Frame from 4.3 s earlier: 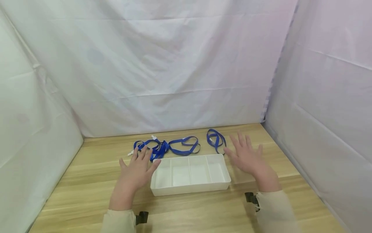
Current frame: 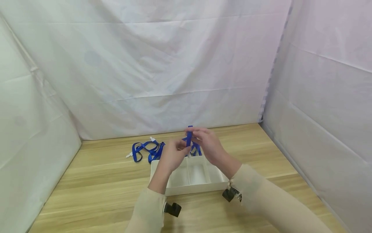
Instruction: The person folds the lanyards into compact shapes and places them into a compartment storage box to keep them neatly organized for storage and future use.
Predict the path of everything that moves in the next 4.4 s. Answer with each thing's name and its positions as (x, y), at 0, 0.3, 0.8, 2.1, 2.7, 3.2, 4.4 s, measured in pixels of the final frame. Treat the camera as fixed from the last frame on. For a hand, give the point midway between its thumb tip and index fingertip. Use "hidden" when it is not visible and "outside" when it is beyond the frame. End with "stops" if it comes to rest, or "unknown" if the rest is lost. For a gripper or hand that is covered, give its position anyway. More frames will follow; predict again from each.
left hand: (191, 148) (191, 153) (191, 157) (194, 163) (195, 165) (195, 164) (201, 161)
right hand: (190, 131) (190, 131) (188, 135) (191, 131) (190, 133) (191, 130) (187, 124)

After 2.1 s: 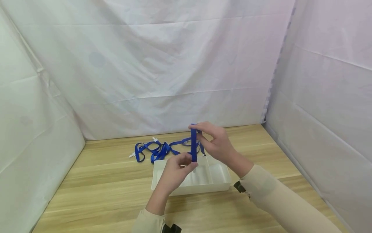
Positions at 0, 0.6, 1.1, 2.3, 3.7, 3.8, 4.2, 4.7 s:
left hand: (197, 163) (198, 165) (197, 164) (203, 161) (202, 170) (203, 171) (201, 166) (205, 166)
right hand: (193, 131) (193, 133) (194, 130) (189, 123) (199, 115) (200, 115) (200, 115) (195, 119)

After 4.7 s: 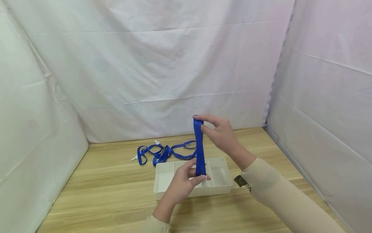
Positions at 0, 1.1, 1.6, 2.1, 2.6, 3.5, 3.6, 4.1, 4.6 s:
blue lanyard with white clip: (200, 147) (200, 152) (197, 145) (194, 141) (195, 145) (196, 147) (195, 146) (193, 139) (190, 139)
left hand: (206, 168) (208, 169) (211, 168) (204, 156) (203, 150) (203, 155) (202, 153) (201, 145) (196, 144)
right hand: (196, 121) (195, 126) (196, 127) (195, 128) (194, 128) (198, 128) (201, 130) (196, 155) (194, 169)

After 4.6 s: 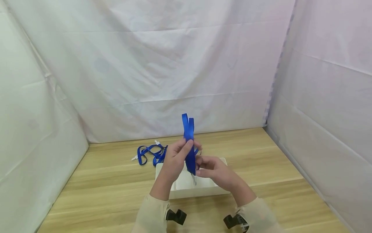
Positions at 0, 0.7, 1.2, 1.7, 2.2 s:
blue lanyard with white clip: (190, 140) (183, 138) (183, 139) (184, 139) (182, 143)
left hand: (196, 145) (191, 141) (189, 142) (190, 142) (182, 134)
right hand: (195, 170) (202, 160) (201, 168) (197, 165) (198, 170)

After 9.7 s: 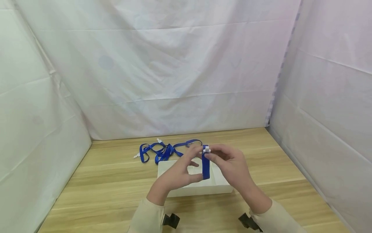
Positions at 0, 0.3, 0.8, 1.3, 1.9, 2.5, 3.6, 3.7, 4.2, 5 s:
blue lanyard with white clip: (206, 162) (207, 164) (206, 172) (206, 170) (209, 173) (208, 168) (208, 155) stops
left hand: (208, 163) (210, 163) (203, 165) (203, 166) (202, 169) (208, 165) (206, 159) (206, 161) (205, 162) (204, 157)
right hand: (207, 153) (208, 153) (204, 164) (203, 165) (202, 169) (208, 158) (215, 147) (214, 147) (211, 148) (213, 144)

